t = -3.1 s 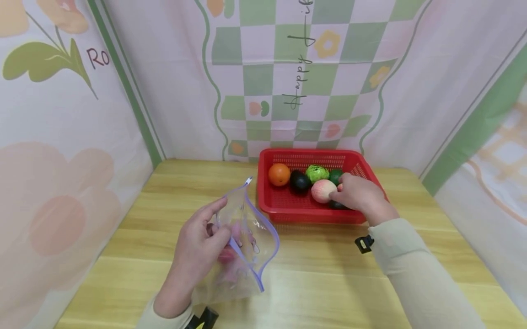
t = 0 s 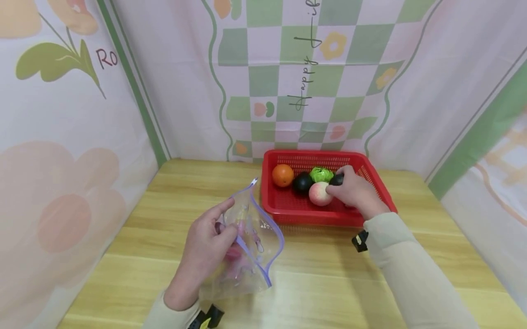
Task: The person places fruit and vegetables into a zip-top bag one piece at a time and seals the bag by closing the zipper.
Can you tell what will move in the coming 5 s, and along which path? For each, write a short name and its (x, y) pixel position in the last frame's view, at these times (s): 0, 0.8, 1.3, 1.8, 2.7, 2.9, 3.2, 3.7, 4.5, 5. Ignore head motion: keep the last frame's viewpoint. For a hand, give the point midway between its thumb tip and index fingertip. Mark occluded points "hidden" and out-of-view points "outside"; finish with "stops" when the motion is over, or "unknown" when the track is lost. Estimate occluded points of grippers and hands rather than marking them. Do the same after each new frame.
dark avocado: (338, 182) (318, 172) (283, 198) (265, 227) (254, 248) (244, 267) (230, 269) stops
right hand: (344, 182) (328, 167) (294, 196) (271, 227) (261, 246) (261, 242) (265, 237) (288, 209) (328, 180) (325, 183)

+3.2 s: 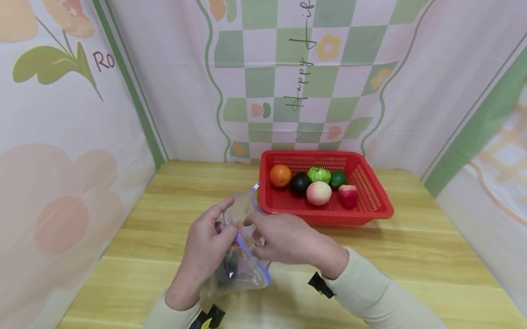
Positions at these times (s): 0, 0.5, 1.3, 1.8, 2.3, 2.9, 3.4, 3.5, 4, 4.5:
pale pink peach: (319, 193) (319, 193) (319, 193) (315, 192) (314, 192) (314, 196) (314, 197) (314, 196) (311, 190) (304, 183)
right hand: (262, 237) (285, 208) (324, 179) (322, 183) (320, 188) (320, 191) (321, 194) (322, 195) (320, 191) (314, 185)

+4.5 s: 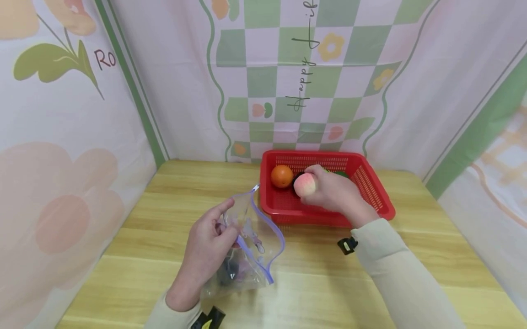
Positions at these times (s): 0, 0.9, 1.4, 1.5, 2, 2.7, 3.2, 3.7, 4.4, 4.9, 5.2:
dark avocado: (228, 271) (228, 270) (227, 271) (227, 271) (225, 272) (220, 277) (220, 275) (220, 276) (218, 276) stops
pale pink peach: (306, 186) (258, 231) (255, 237) (255, 239) (247, 251) (242, 258) (243, 251) (244, 245) (243, 245) stops
right hand: (315, 186) (267, 231) (264, 238) (264, 240) (263, 242) (271, 215) (271, 204) (272, 215) (316, 168) (310, 179) (307, 180)

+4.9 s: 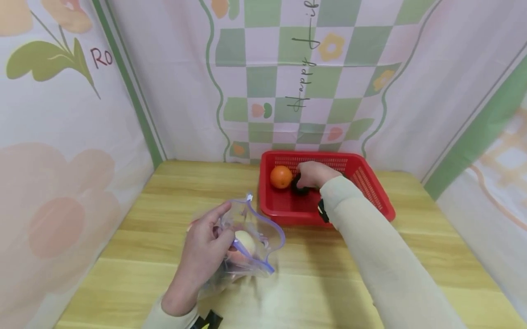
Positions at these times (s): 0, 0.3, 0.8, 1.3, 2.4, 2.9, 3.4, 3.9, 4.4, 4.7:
clear zip-top bag with purple zipper: (242, 247) (241, 246) (241, 246) (240, 245) (240, 246) (240, 246) (241, 247) (241, 248) (238, 252) (236, 256)
dark round avocado: (301, 185) (299, 185) (299, 187) (303, 193) hidden hidden hidden (287, 184) (253, 218) (239, 227)
right hand: (310, 180) (307, 181) (309, 189) (309, 195) (319, 208) (319, 209) (322, 207) (296, 182) (261, 217) (247, 226)

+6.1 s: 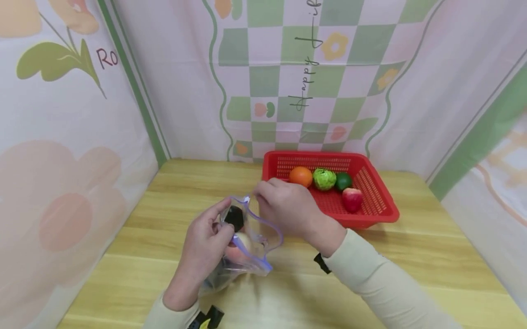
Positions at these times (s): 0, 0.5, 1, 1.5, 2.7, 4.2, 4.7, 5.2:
clear zip-top bag with purple zipper: (240, 248) (240, 248) (241, 248) (240, 249) (238, 248) (237, 247) (234, 253) (232, 255)
pale pink peach: (238, 249) (238, 250) (238, 252) (238, 251) (236, 251) (234, 250) (234, 254) (231, 257)
orange: (301, 177) (301, 177) (301, 177) (300, 178) (299, 191) (276, 172) (248, 219) (241, 227)
right hand: (269, 195) (307, 164) (316, 160) (310, 169) (306, 188) (284, 173) (255, 220) (249, 225)

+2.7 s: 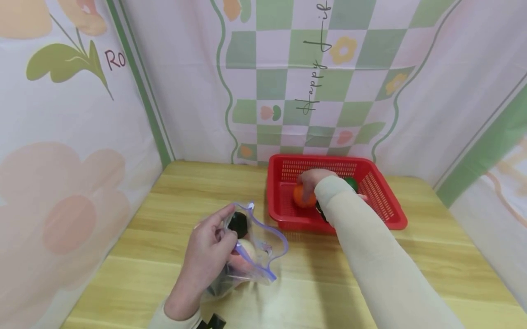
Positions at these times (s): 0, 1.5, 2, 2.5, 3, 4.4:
clear zip-top bag with purple zipper: (245, 253) (243, 252) (240, 258) (238, 260) (233, 259) (240, 253)
dark avocado: (220, 284) (219, 283) (217, 285) (217, 286) (213, 288) (211, 294)
orange: (305, 195) (283, 176) (255, 225) (248, 232) (233, 247) (235, 273)
right hand: (312, 192) (291, 177) (262, 225) (255, 230) (250, 237) (314, 183)

